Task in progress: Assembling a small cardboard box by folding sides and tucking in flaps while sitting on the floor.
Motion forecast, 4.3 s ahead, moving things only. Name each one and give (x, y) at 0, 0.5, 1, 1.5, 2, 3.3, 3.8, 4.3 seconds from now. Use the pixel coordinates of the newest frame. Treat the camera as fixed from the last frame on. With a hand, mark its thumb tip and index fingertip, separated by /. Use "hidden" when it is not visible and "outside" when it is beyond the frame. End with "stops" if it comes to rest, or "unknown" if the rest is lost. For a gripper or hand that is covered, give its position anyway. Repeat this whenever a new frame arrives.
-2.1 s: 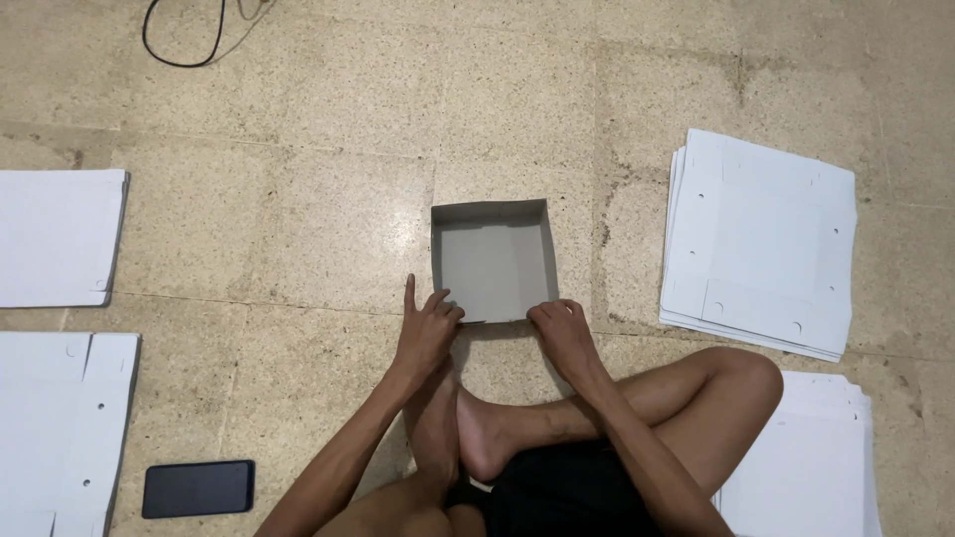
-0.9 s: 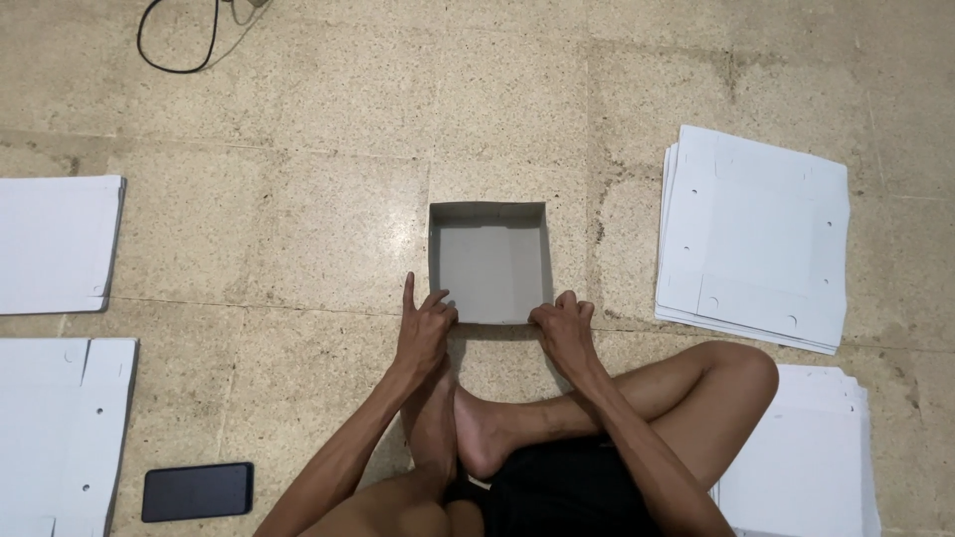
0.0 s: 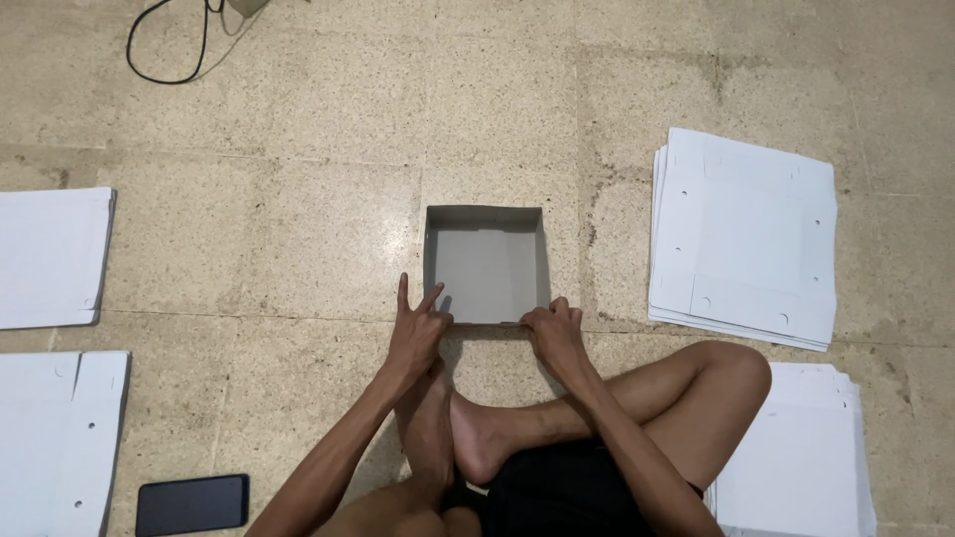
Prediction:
gray open cardboard box: (485, 268) (482, 278) (489, 278) (490, 288) stops
left hand: (439, 324)/(450, 323) (452, 305)/(400, 273) (439, 283)/(423, 260) (435, 327)/(423, 332) (435, 333)/(425, 331) (438, 330)/(422, 336) (431, 333)/(421, 340) (433, 333)/(421, 332)
right hand: (527, 329)/(521, 326) (464, 358)/(458, 323) (549, 295)/(563, 282) (547, 321)/(560, 322) (552, 322)/(559, 333) (544, 328)/(559, 326) (550, 333)/(558, 336) (550, 329)/(560, 327)

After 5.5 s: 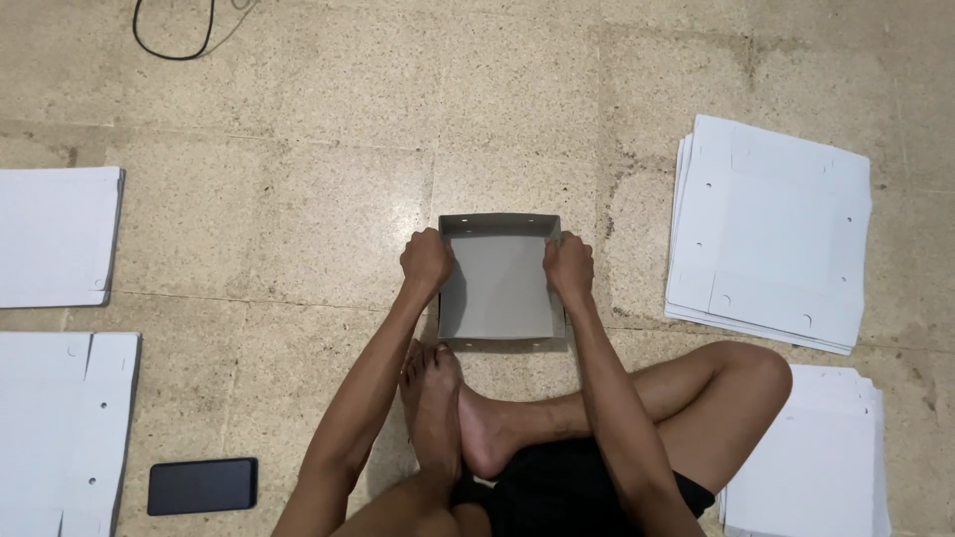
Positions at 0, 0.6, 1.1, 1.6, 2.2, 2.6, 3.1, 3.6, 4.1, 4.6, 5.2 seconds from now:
gray open cardboard box: (500, 280) (501, 281) (499, 284) (499, 284) (499, 278) (501, 278) (502, 283) (516, 257) (522, 245) stops
left hand: (444, 243)/(437, 253) (442, 235)/(442, 252) (441, 240)/(440, 255) (440, 242)/(441, 255) (441, 239)/(444, 249) (443, 234)/(448, 204) (444, 232)/(452, 220) (432, 211)/(413, 198) (496, 294)/(464, 259) (496, 300)/(463, 254) (469, 293)/(462, 258)
right hand: (555, 241)/(563, 241) (560, 236)/(551, 253) (561, 238)/(551, 257) (562, 241)/(552, 257) (558, 234)/(553, 239) (554, 240)/(551, 210) (549, 238)/(543, 218) (580, 243)/(580, 217) (574, 282)/(585, 268) (564, 301)/(581, 267) (567, 294)/(578, 264)

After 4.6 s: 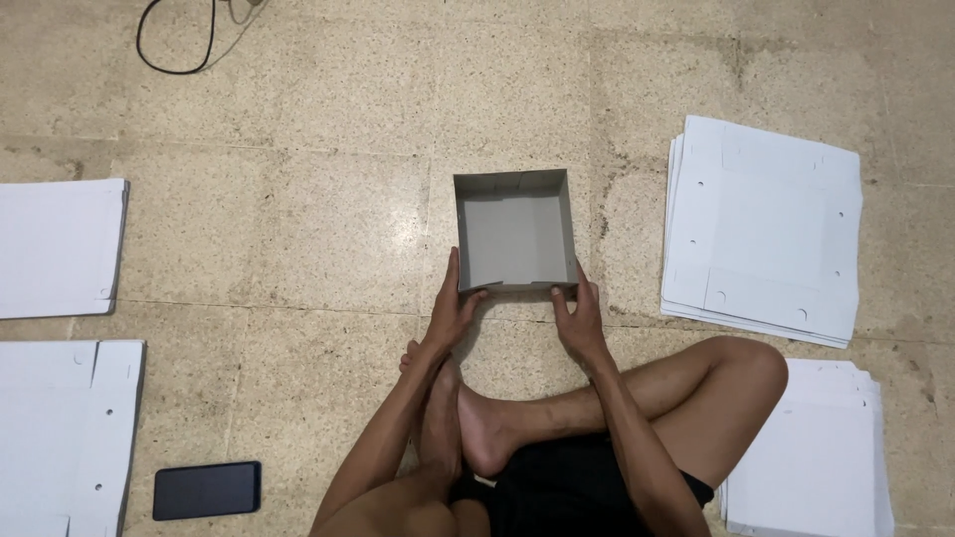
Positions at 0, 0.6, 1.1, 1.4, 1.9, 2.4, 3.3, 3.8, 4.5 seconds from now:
left hand: (489, 291)/(456, 247) (463, 287)/(456, 252) (459, 288)/(460, 254) (459, 289)/(457, 254) (458, 289)/(461, 258) (486, 293)/(455, 250) (477, 282)/(474, 282) (475, 282)/(472, 284) (477, 287)/(484, 269)
right hand: (556, 291)/(573, 258) (559, 285)/(569, 255) (561, 283)/(567, 259) (560, 285)/(569, 257) (560, 281)/(566, 258) (554, 291)/(587, 255) (550, 285)/(551, 284) stops

